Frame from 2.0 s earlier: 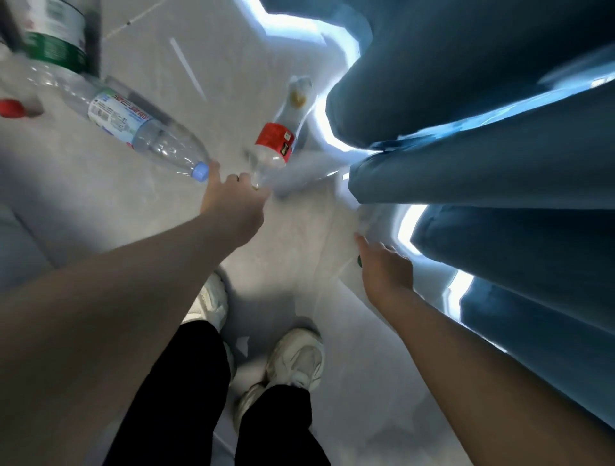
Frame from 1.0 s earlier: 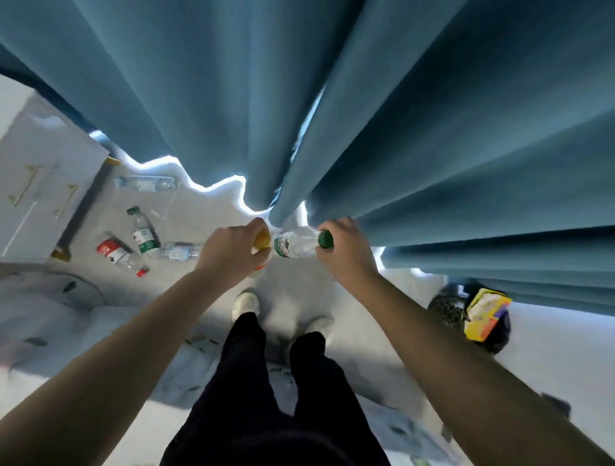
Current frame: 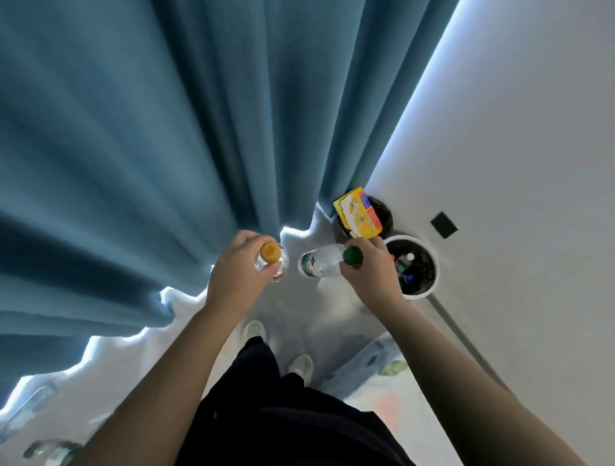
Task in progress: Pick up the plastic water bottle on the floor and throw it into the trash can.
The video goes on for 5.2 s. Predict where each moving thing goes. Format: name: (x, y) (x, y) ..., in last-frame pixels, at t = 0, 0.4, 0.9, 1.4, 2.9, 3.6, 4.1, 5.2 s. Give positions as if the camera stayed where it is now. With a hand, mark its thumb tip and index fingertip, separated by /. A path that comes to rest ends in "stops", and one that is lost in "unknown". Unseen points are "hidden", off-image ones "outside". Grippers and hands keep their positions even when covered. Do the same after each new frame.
yellow-capped bottle with red label: (274, 259) (367, 222) (407, 233) (405, 264) hidden hidden (399, 249) hidden
green-capped bottle with green and white label: (327, 260) (414, 248) (440, 247) (425, 257) (411, 271) (406, 272) (418, 252) hidden
left hand: (280, 264)/(276, 246) (364, 226)/(366, 213) (405, 233)/(409, 226) (403, 264)/(407, 259) (387, 273)/(388, 272) (385, 274)/(391, 270) (390, 253)/(393, 242) (217, 295)/(176, 280)
right hand: (343, 265)/(346, 248) (427, 253)/(433, 243) (449, 257)/(454, 251) (429, 259)/(433, 257) (420, 260)/(427, 263) (418, 265)/(422, 270) (416, 265)/(427, 256) (265, 260)/(257, 221)

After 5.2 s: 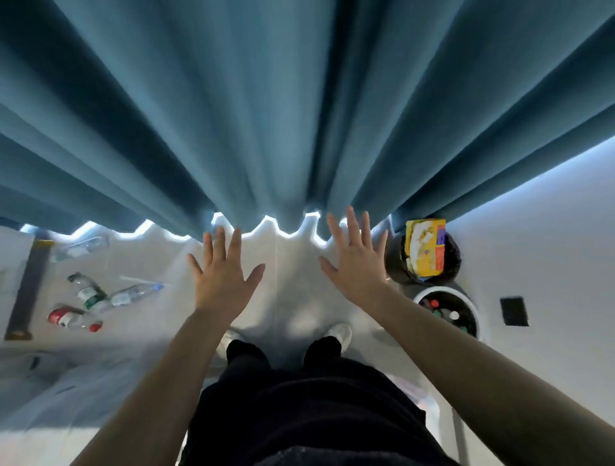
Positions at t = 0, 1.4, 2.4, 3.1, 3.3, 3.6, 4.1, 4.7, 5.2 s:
green-capped bottle with green and white label: (89, 293) (89, 293) (89, 293) (89, 291) (74, 289) outside outside (43, 150) (203, 155)
blue-capped bottle with colorful label: (132, 294) (132, 294) (132, 294) (132, 296) (121, 284) (55, 246) outside (122, 148) (274, 172)
left hand: (261, 261)/(234, 226) outside (32, 290)/(13, 299) (100, 294)/(84, 298) (85, 294)/(68, 295) (6, 279)/outside outside (72, 188)/(41, 146) (208, 199)/(200, 143)
right hand: (320, 253)/(333, 212) outside (80, 282)/(70, 253) (140, 300)/(134, 287) (130, 289)/(126, 275) (64, 257)/(64, 237) outside (110, 185)/(134, 136) (244, 197)/(288, 166)

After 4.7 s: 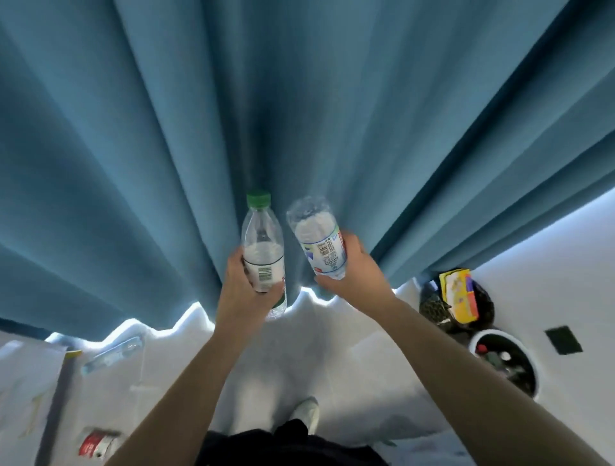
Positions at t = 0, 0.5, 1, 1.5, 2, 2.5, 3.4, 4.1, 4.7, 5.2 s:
green-capped bottle with green and white label: (263, 255) (384, 242) (503, 227) (559, 286) (520, 331) (501, 344) (506, 346) (519, 342) stops
blue-capped bottle with colorful label: (322, 245) (444, 248) (575, 263) outside (548, 369) (500, 368) (499, 368) (582, 342) hidden hidden
left hand: (284, 283)/(256, 252) (392, 276)/(374, 234) (500, 255)/(494, 221) (553, 305)/(550, 277) (518, 346)/(515, 327) (493, 354)/(493, 338) (497, 349)/(493, 338) (554, 325)/(549, 300) (574, 294)/(541, 256) (437, 292)/(385, 269)
right hand: (316, 276)/(331, 235) (424, 270)/(452, 243) (543, 269)/(582, 261) (605, 338)/outside (530, 363)/(548, 372) (485, 363)/(499, 376) (491, 367)/(499, 379) (585, 351)/(607, 351) outside (470, 281)/(478, 242)

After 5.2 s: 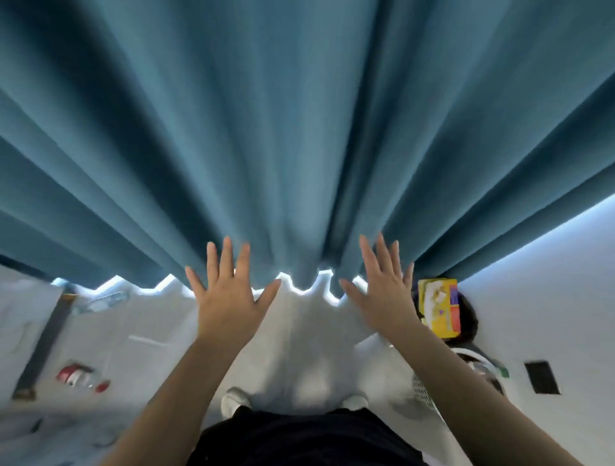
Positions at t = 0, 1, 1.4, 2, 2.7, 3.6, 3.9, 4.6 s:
red-capped bottle with red and white label: (81, 378) (81, 378) (81, 378) (81, 378) (105, 361) outside outside (40, 155)
pale blue bottle with light cap: (101, 303) (101, 303) (101, 303) (101, 303) (115, 320) outside outside (79, 138)
left hand: (278, 277)/(245, 248) outside outside (85, 358)/(56, 364) (107, 361)/(85, 368) outside outside (33, 185)/(8, 147)
right hand: (341, 275)/(364, 235) (26, 280)/(24, 240) (4, 280)/outside (106, 319)/(95, 305) (120, 325)/(120, 315) outside outside (47, 179)/(61, 129)

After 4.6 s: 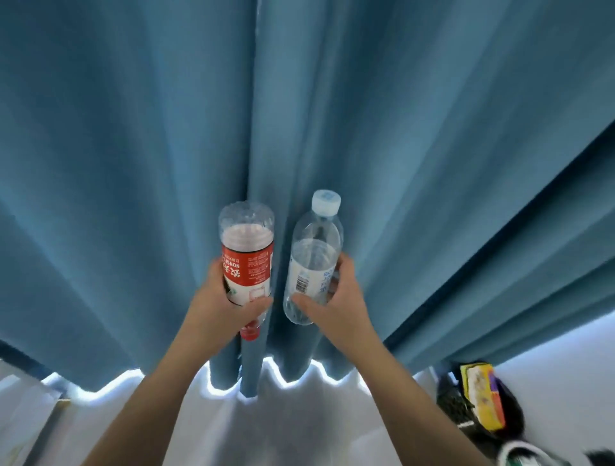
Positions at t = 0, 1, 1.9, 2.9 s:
red-capped bottle with red and white label: (247, 267) outside (592, 462) outside
pale blue bottle with light cap: (313, 259) outside outside outside
left hand: (269, 303)/(244, 265) outside outside/(582, 461) outside
right hand: (293, 299)/(319, 255) outside outside outside

